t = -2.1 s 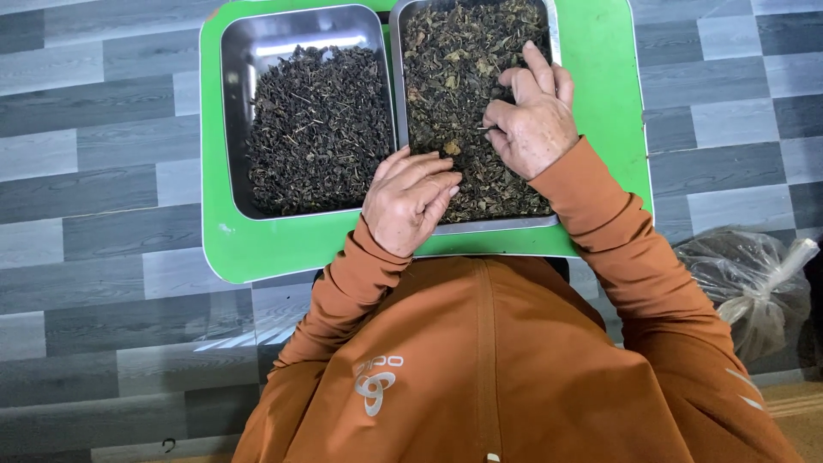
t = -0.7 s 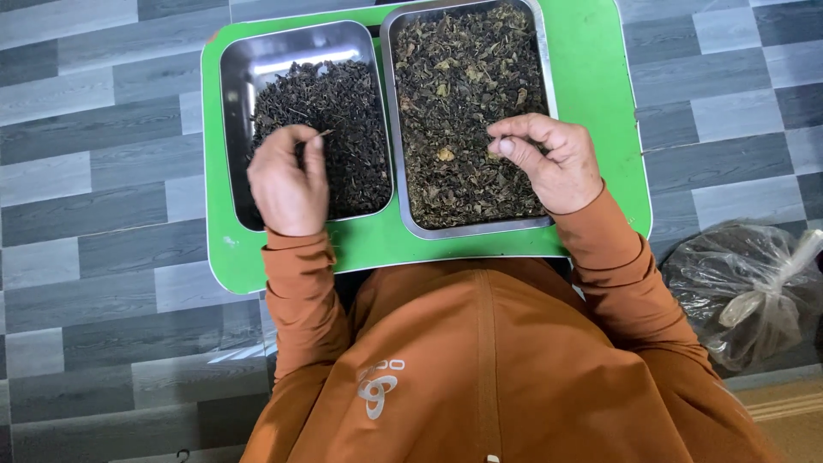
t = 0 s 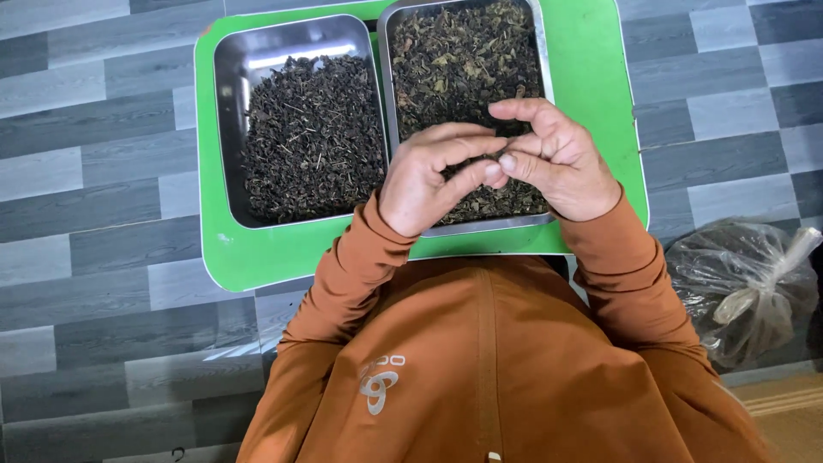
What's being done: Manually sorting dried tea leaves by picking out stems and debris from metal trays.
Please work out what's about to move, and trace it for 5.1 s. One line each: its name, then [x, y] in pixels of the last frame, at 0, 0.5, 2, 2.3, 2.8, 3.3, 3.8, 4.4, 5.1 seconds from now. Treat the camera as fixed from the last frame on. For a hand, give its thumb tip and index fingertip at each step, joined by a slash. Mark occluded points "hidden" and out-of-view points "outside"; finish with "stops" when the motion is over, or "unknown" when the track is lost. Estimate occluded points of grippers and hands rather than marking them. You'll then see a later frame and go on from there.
thin dark tea stem: hidden hidden hidden hidden hidden [490, 70] [489, 100] [438, 86] hidden
left hand: [494, 167]/[498, 147] [405, 114]/[402, 109] [394, 104]/[399, 101] [431, 103]/[445, 80] [419, 101]/[426, 87] [427, 99]/[437, 74] [488, 109]/[490, 91] [429, 91]/[425, 100] [277, 68]/[279, 69]
right hand: [503, 163]/[496, 108] [497, 124]/[495, 114] [513, 73]/[507, 74] [514, 82]/[513, 85] [487, 75]/[494, 63] [498, 72]/[503, 74] [488, 113]/[492, 108] [486, 118]/[474, 116] [477, 133]/[474, 125]

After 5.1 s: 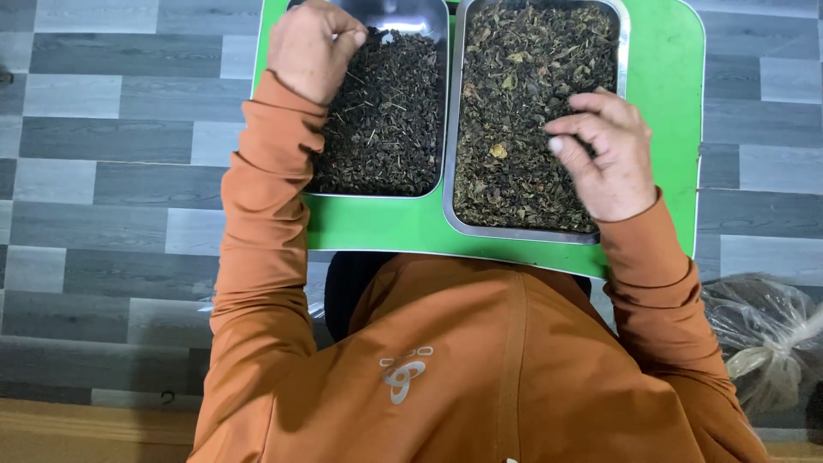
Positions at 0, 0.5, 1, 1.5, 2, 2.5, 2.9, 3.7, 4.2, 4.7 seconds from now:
left hand: [354, 36]/[356, 37] [390, 108]/[410, 78] [452, 107]/[460, 105] [508, 127]/[500, 105] [509, 101]/[518, 106] [517, 99]/[513, 95] [509, 102]/[512, 104] [500, 101]/[506, 102] [479, 95]/[482, 94] [349, 85]/[351, 62]
right hand: [551, 142]/[551, 133] [527, 163]/[510, 140] [554, 138]/[550, 123] [555, 131]/[553, 121] [559, 123]/[562, 119] [557, 123]/[561, 119] [557, 123]/[561, 121] [559, 123]/[562, 122] [555, 122]/[558, 114] [539, 140]/[539, 106]

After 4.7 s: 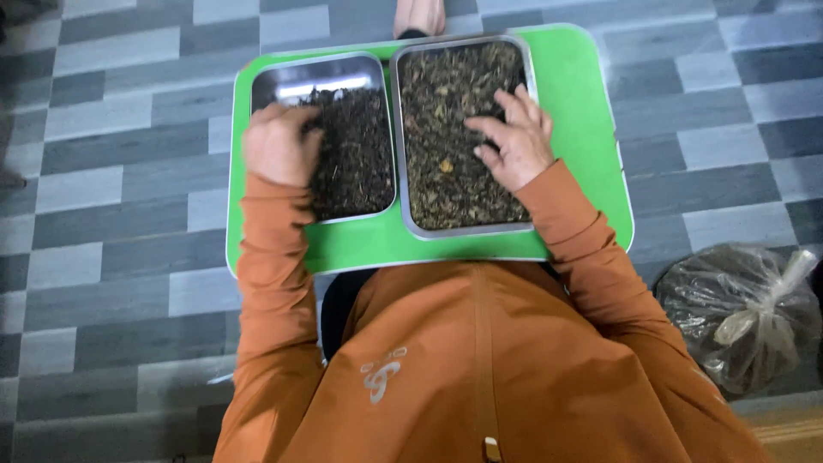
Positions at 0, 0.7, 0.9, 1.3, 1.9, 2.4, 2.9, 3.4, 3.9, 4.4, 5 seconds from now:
left hand: [316, 134]/[315, 116] [444, 155]/[447, 139] [441, 146]/[442, 142] [427, 128]/[423, 132] [402, 118]/[402, 126] [380, 136]/[388, 130] [424, 163]/[424, 161] [450, 171]/[457, 166] [461, 164]/[461, 160] [448, 143]/[448, 133] [446, 142]/[458, 129]
right hand: [478, 153]/[470, 126] [475, 153]/[471, 135] [481, 152]/[474, 136] [480, 153]/[474, 139] [476, 152]/[474, 141] [466, 160]/[468, 154] [486, 157]/[490, 154] [491, 157]/[490, 149] [490, 157]/[489, 151] [491, 156]/[490, 149] [480, 158]/[477, 150]

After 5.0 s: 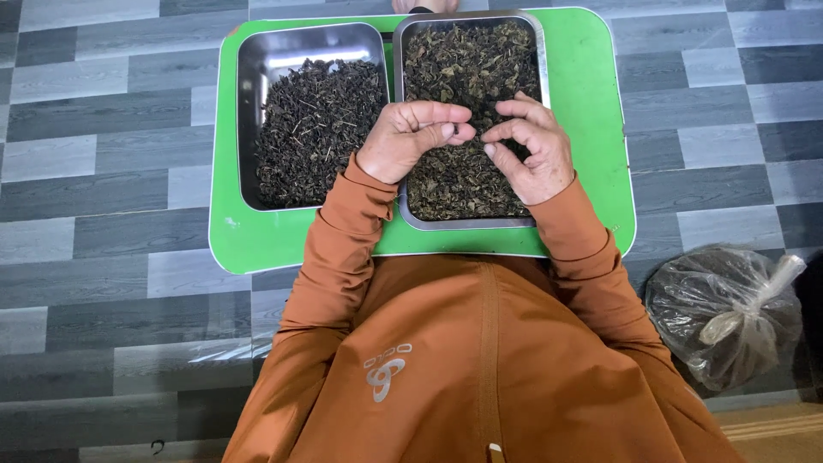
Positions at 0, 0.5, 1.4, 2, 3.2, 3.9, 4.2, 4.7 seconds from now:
small dark tea leaf piece: [457, 127] [460, 131] [460, 148] hidden hidden hidden hidden hidden
left hand: [451, 127]/[465, 114] [452, 128]/[462, 113] [453, 152]/[469, 134] [443, 138]/[455, 125] [455, 162]/[461, 151] [458, 154]/[466, 154] [444, 146]/[452, 150] [443, 151]/[450, 159]
right hand: [486, 146]/[484, 137] [471, 146]/[472, 121] [463, 154]/[472, 151] [502, 154]/[505, 141] [498, 171]/[505, 169] [535, 146]/[539, 135] [535, 149]/[534, 142] [488, 148]/[479, 144]

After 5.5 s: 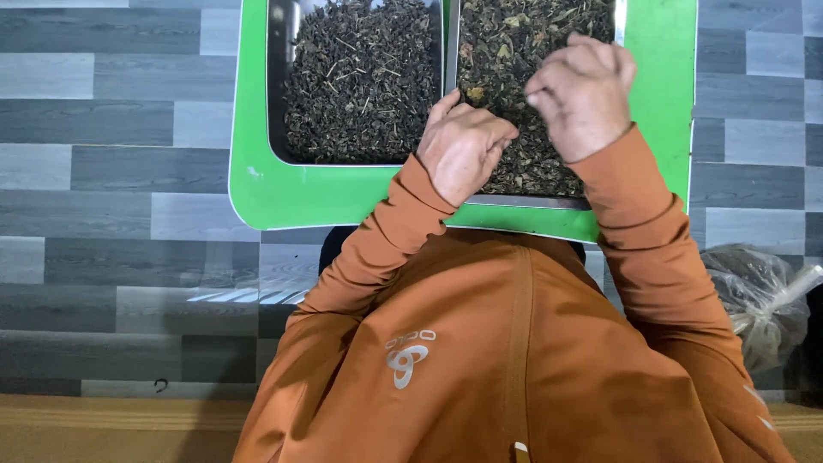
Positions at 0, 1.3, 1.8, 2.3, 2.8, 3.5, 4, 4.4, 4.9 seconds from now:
metal tray of greenish tea leaves: [534, 80] [534, 80] [534, 80] [534, 80] [534, 80] [534, 80] [539, 93] [538, 90] [534, 105]
left hand: [493, 142]/[510, 137] [529, 117]/[528, 106] [345, 74]/[342, 55] [391, 87]/[390, 81] [546, 159]/[545, 123] [460, 230]/[457, 227] [483, 223]/[475, 201] [491, 213]/[477, 216] [472, 116]/[474, 114]
right hand: [530, 96]/[532, 91] [546, 116]/[558, 80] [522, 150]/[524, 135] [537, 142]/[538, 135] [566, 137]/[560, 134] [523, 220]/[538, 206] [525, 195]/[542, 190] [527, 200]/[539, 194] [524, 224]/[539, 212]

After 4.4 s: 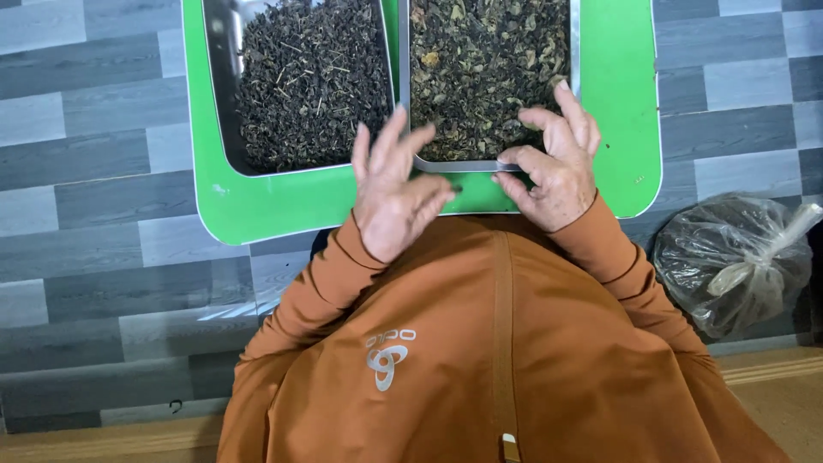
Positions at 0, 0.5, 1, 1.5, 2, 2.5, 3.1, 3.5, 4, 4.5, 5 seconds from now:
metal tray of greenish tea leaves: [490, 54] [487, 70] stops
curled green tea leaf with stem: hidden hidden hidden hidden hidden hidden [537, 106] [533, 108] [521, 108] [520, 112] hidden
left hand: [457, 193]/[444, 197] [428, 91]/[430, 89] [444, 121]/[441, 112] [488, 149]/[497, 135] [452, 103]/[463, 89] [484, 119]/[500, 99] [524, 130]/[528, 98] [523, 115]/[523, 110] [507, 113]/[508, 104] [499, 112]/[503, 106] [500, 135]/[509, 124]
right hand: [496, 173]/[507, 167] [494, 200]/[508, 185] [515, 165]/[525, 137] [542, 144]/[551, 132] [555, 120]/[554, 117] [529, 108]/[538, 103] [562, 99]/[560, 90] [553, 101]/[549, 92] [546, 109]/[541, 103] [533, 108]/[539, 110] [554, 113]/[551, 111]

